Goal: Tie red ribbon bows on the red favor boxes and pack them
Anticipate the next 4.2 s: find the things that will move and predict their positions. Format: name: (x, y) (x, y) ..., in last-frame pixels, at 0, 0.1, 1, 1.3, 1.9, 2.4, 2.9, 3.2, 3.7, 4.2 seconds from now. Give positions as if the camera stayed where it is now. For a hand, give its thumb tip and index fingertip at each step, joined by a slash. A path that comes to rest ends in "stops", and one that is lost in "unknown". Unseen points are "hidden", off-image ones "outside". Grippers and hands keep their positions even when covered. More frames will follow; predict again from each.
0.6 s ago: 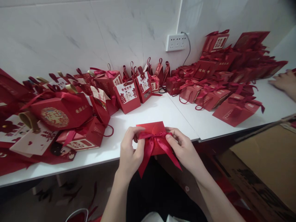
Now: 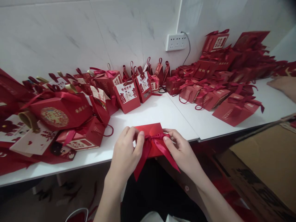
red favor box with long satin bow: (150, 141) (150, 141) (150, 144) (149, 146) (150, 147) (151, 148) (152, 148) (153, 146) (158, 150) (171, 160)
left hand: (140, 132)/(138, 141) (141, 133)/(138, 143) (137, 140)/(133, 141) (137, 141)/(134, 153) (135, 144)/(135, 159) (135, 148)/(136, 161) (135, 148)/(138, 163) (137, 144)/(138, 157) (149, 150)/(149, 155) (192, 191)/(199, 204)
right hand: (164, 136)/(160, 137) (164, 136)/(161, 140) (165, 141)/(165, 147) (165, 142)/(166, 148) (163, 142)/(168, 150) (168, 140)/(171, 150) (168, 136)/(165, 136) (171, 135)/(167, 137) (165, 171)/(170, 129) (176, 184)/(187, 134)

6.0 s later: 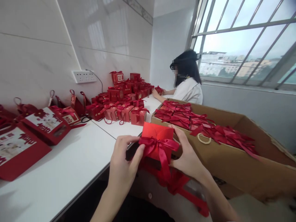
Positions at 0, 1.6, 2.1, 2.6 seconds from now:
red favor box with long satin bow: (157, 142) (262, 144) hidden hidden
left hand: (140, 147)/(139, 141) (171, 158)/(172, 162) (160, 183)/(159, 175) (158, 192)/(159, 194)
right hand: (165, 157)/(170, 125) (263, 145)/(253, 138) unknown

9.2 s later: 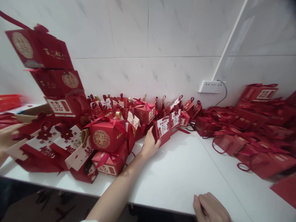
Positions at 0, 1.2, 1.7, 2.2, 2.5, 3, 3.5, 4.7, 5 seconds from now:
triangular red box with white illustrated flap: (162, 131) (167, 137) (173, 151) (177, 155) (178, 156) (179, 158) (179, 158) (177, 158) (176, 160)
left hand: (159, 138)/(153, 126) (160, 142)/(159, 131) (161, 140)/(167, 128) (175, 140)/(175, 142) (179, 140)/(179, 141) (177, 140)/(178, 144) stops

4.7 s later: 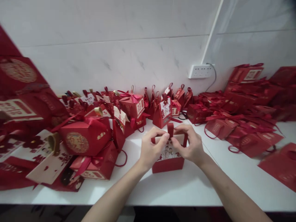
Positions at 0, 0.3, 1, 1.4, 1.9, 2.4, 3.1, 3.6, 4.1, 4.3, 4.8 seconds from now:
triangular red box with white illustrated flap: (168, 154) (168, 155) (170, 154) (170, 154) (169, 154) (170, 155) (168, 157) (166, 156) (168, 156) (168, 156) (181, 117)
left hand: (167, 134)/(168, 139) (167, 135)/(170, 140) (168, 139)/(168, 137) (168, 139)/(168, 137) (169, 139)/(168, 138) (168, 137)/(169, 137) (171, 141)/(172, 138) (169, 140)/(171, 139) (166, 137)/(166, 139) (165, 137)/(166, 139) (155, 131)/(153, 123)
right hand: (173, 138)/(175, 131) (172, 138)/(172, 140) (174, 136)/(173, 139) (174, 136)/(175, 141) (173, 137)/(171, 138) (173, 136)/(172, 139) (174, 139)/(172, 141) (173, 138)/(173, 142) (173, 137)/(171, 140) (174, 139)/(171, 138) (193, 116)/(199, 109)

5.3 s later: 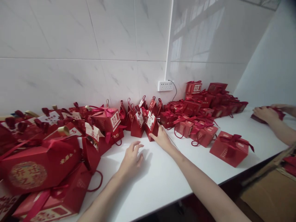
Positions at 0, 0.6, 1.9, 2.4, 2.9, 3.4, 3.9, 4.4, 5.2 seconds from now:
small red box with bow and cord handle: (204, 134) (204, 134) (204, 134) (204, 134) (203, 133) (185, 149) (142, 183) (145, 180) (140, 186)
left hand: (140, 154)/(144, 147) (141, 158)/(146, 151) (137, 157)/(141, 151) (138, 153)/(142, 149) (138, 154)/(141, 150) (140, 156)/(143, 150) (134, 148)/(136, 146) (137, 181)/(131, 162) (124, 201)/(120, 217)
right hand: (151, 134)/(155, 124) (149, 136)/(152, 126) (132, 127)/(130, 128) (210, 131)/(208, 132) (200, 131)/(207, 121) (184, 155)/(180, 131) (156, 186)/(148, 151) (155, 176)/(153, 155) (144, 158)/(147, 163)

